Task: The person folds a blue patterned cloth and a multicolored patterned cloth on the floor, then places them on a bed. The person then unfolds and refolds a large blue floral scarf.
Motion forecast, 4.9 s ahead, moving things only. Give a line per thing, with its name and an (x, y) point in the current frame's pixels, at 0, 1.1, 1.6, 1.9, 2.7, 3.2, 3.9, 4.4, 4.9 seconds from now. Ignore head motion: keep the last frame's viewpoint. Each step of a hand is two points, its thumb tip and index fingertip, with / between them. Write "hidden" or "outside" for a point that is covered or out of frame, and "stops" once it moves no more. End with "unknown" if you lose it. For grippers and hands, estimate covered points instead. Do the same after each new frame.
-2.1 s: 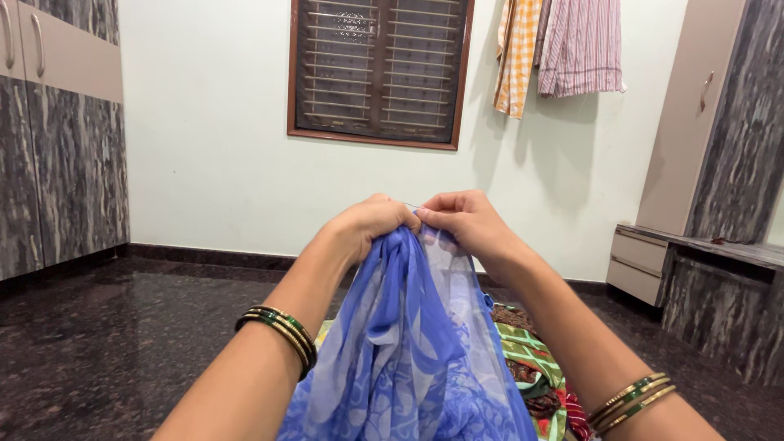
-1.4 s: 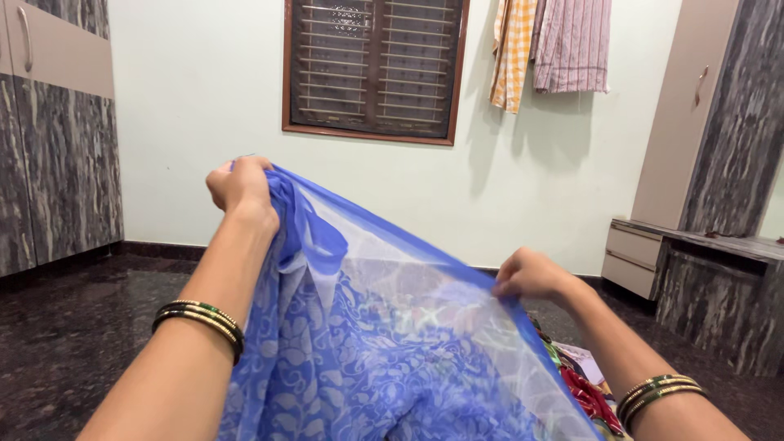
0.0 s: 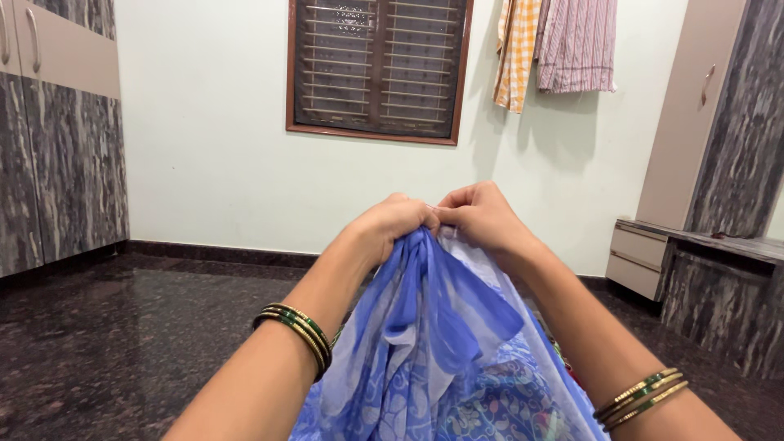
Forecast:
blue floral sheer scarf: (435, 349) (416, 309) (416, 332) (402, 337) (383, 333) (411, 307) (392, 341) (402, 346) (369, 327)
left hand: (430, 232)/(434, 229) (270, 163)/(249, 175) (288, 151)/(278, 166) (397, 213)/(400, 206) (332, 143)/(328, 158) (257, 140)/(259, 167) (367, 213)/(376, 200) (410, 232)/(410, 231) (298, 162)/(291, 162)
right hand: (433, 214)/(431, 223) (570, 150)/(574, 153) (487, 195)/(490, 202) (411, 205)/(415, 215) (485, 269)/(486, 275) (577, 145)/(581, 139) (443, 224)/(445, 222) (414, 223)/(415, 223) (471, 287)/(470, 282)

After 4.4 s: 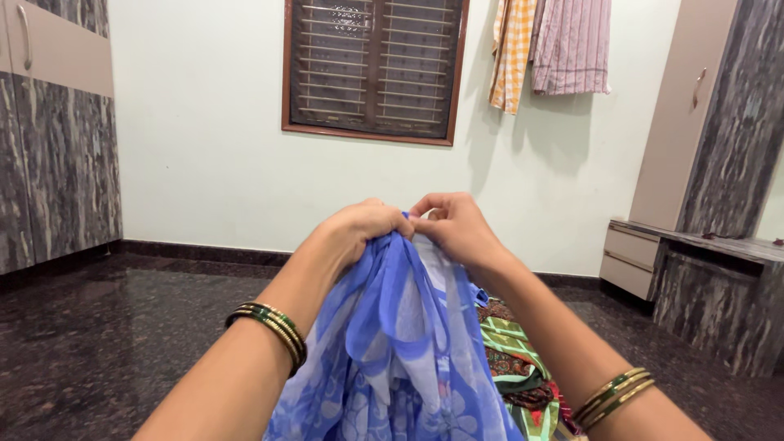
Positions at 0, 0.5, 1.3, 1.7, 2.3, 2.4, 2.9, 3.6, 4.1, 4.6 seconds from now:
blue floral sheer scarf: (398, 349) (365, 330) (408, 343) (406, 349) (354, 337) (355, 335) (383, 339) (399, 361) (393, 355) (411, 365)
left hand: (406, 236)/(406, 234) (295, 166)/(288, 166) (416, 237)/(424, 225) (418, 256)/(411, 256) (359, 227)/(347, 227) (361, 229)/(347, 229) (357, 199)/(349, 212) (440, 245)/(433, 253) (418, 229)/(408, 237) (401, 232)/(392, 244)
right hand: (410, 226)/(411, 227) (467, 290)/(467, 286) (418, 240)/(413, 249) (425, 243)/(423, 250) (485, 255)/(476, 239) (486, 249)/(479, 234) (487, 224)/(485, 226) (454, 270)/(446, 266) (475, 276)/(471, 272) (507, 243)/(507, 242)

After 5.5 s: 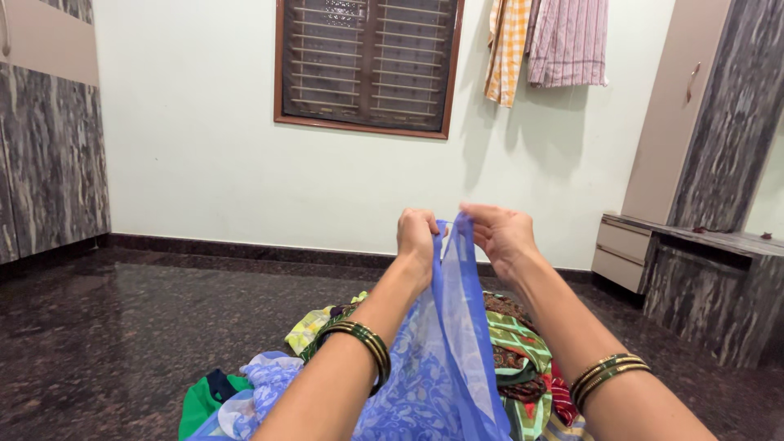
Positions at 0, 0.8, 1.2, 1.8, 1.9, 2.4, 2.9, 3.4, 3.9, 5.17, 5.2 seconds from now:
blue floral sheer scarf: (429, 367) (409, 343) (400, 349) (393, 333) (386, 334) (379, 332) (408, 276) (389, 252) (348, 296) (358, 312) (358, 312)
left hand: (434, 222)/(430, 216) (434, 214)/(425, 191) (429, 221)/(430, 211) (412, 192)/(412, 193) (411, 187)/(409, 188) (387, 170)/(385, 171) (282, 93)/(279, 97) (217, 40)/(217, 46) (231, 121)/(230, 127) (389, 138)/(386, 138) (384, 135)/(381, 135)
right hand: (470, 212)/(469, 207) (441, 217)/(451, 208) (437, 220)/(446, 208) (431, 242)/(432, 232) (431, 245)/(428, 240) (407, 310)/(417, 314) (532, 165)/(532, 159) (509, 154)/(508, 164) (431, 257)/(431, 255) (409, 258)/(416, 246) (408, 260)/(417, 250)

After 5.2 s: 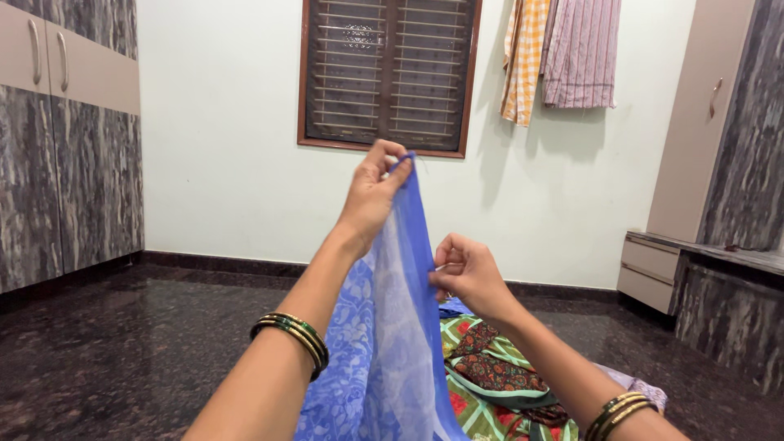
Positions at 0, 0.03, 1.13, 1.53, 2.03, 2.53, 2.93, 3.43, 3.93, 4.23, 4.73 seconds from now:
blue floral sheer scarf: (380, 331) (380, 331) (370, 334) (374, 334) (391, 320) (403, 356) (397, 354) (376, 347) (377, 344) (372, 349) (385, 339)
left hand: (410, 162)/(408, 162) (405, 159)/(403, 159) (312, 159)/(311, 163) (316, 166)/(312, 169) (307, 176)/(303, 177) (418, 244)/(418, 242) (421, 232)/(419, 236) (384, 187)/(380, 188) (379, 170)/(372, 170) (360, 167)/(351, 168) (320, 226)/(313, 220)
right hand: (429, 278)/(436, 266) (429, 280)/(437, 270) (459, 283)/(456, 282) (469, 278)/(468, 282) (489, 233)/(479, 238) (437, 265)/(431, 270) (437, 257)/(435, 260) (455, 305)/(453, 301) (435, 299)/(431, 297) (432, 305)/(433, 303) (497, 278)/(491, 281)

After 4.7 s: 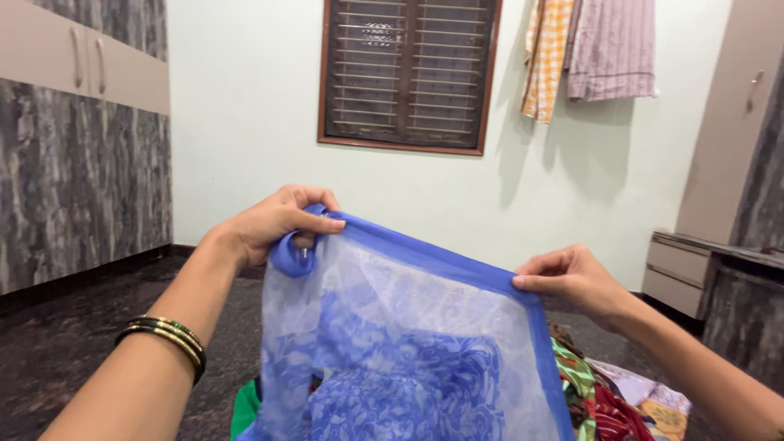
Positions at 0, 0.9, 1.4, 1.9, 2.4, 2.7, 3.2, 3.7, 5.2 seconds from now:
blue floral sheer scarf: (404, 343) (419, 335) (482, 303) (438, 332) (445, 364) (431, 352) (413, 350) (400, 351) (362, 343)
left hand: (340, 228)/(333, 222) (357, 196)/(349, 199) (406, 184)/(399, 190) (382, 202)/(374, 202) (488, 271)/(472, 280) (449, 209)/(439, 221) (441, 192)/(430, 208) (410, 186)/(400, 201) (380, 184)/(371, 197)
right hand: (519, 282)/(513, 285) (529, 274)/(534, 280) (639, 160)/(619, 167) (531, 252)/(525, 263) (486, 262)/(481, 274) (495, 296)/(488, 299) (502, 319)/(488, 304) (464, 357)/(468, 353) (462, 360)/(440, 351)

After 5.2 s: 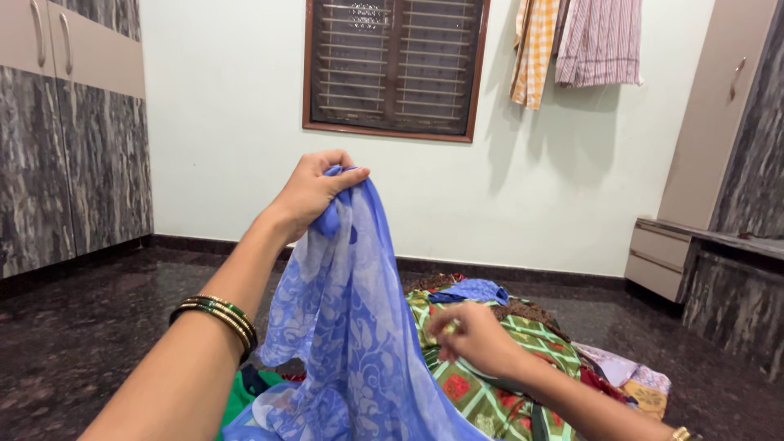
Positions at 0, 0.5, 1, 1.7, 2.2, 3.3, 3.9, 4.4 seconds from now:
blue floral sheer scarf: (349, 331) (372, 343) (388, 336) (379, 339) (373, 336) (416, 307) (424, 426) outside
left hand: (366, 172)/(357, 185) (410, 182)/(398, 196) (388, 165)/(377, 179) (410, 173)/(399, 187) (361, 172)/(349, 187) (352, 165)/(340, 181) (386, 309)/(388, 293) (421, 328)/(416, 327)
right hand: (448, 346)/(428, 338) (426, 308)/(424, 303) (478, 278)/(476, 273) (426, 326)/(418, 306) (461, 316)/(457, 317) (530, 213)/(517, 210) (474, 321)/(472, 326) (449, 386)/(448, 386)

